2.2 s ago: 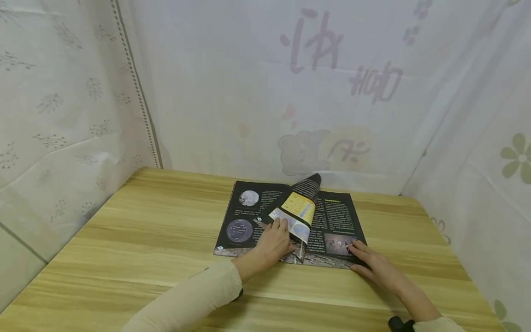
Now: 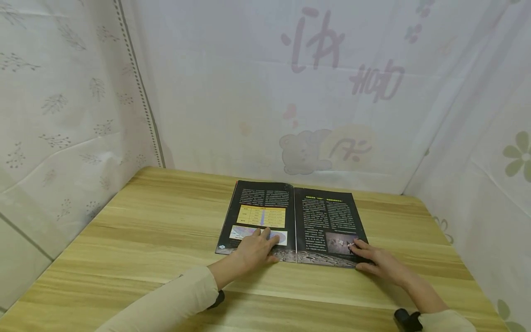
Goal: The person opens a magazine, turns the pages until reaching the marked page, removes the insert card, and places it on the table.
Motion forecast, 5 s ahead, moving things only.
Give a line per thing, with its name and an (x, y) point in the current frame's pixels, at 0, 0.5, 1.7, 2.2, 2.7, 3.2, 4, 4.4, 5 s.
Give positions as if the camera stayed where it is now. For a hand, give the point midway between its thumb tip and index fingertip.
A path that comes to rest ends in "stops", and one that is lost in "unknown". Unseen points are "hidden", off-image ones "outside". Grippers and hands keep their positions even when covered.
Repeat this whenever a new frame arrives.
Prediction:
left hand: (271, 252) (271, 253) (327, 247) (333, 244) (332, 244) (333, 245) (333, 251) (318, 234) (280, 238)
right hand: (348, 258) (354, 265) (357, 243) (358, 243) (368, 235) (352, 247) (348, 257) stops

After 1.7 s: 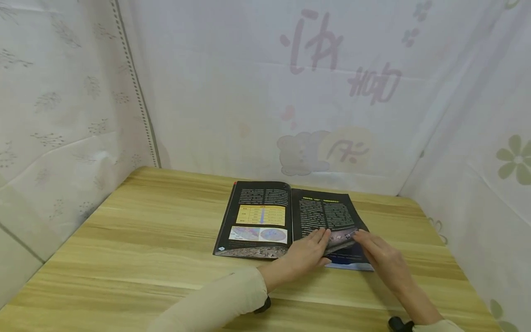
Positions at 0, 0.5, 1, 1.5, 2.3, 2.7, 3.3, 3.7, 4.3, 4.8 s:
left hand: (324, 248) (331, 245) (329, 245) (330, 246) (330, 252) (315, 234) (277, 239) (267, 249) (257, 247) (258, 251)
right hand: (354, 244) (355, 244) (365, 236) (349, 248) (345, 258) stops

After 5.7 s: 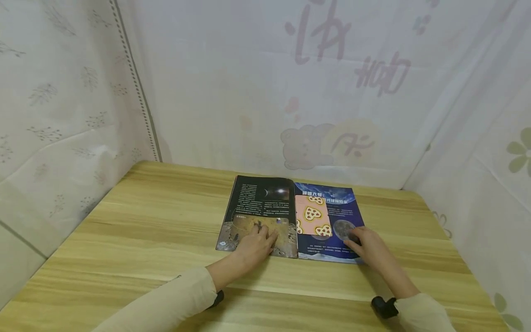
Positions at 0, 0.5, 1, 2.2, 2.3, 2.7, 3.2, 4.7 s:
right hand: (341, 240) (324, 225) (321, 222) stops

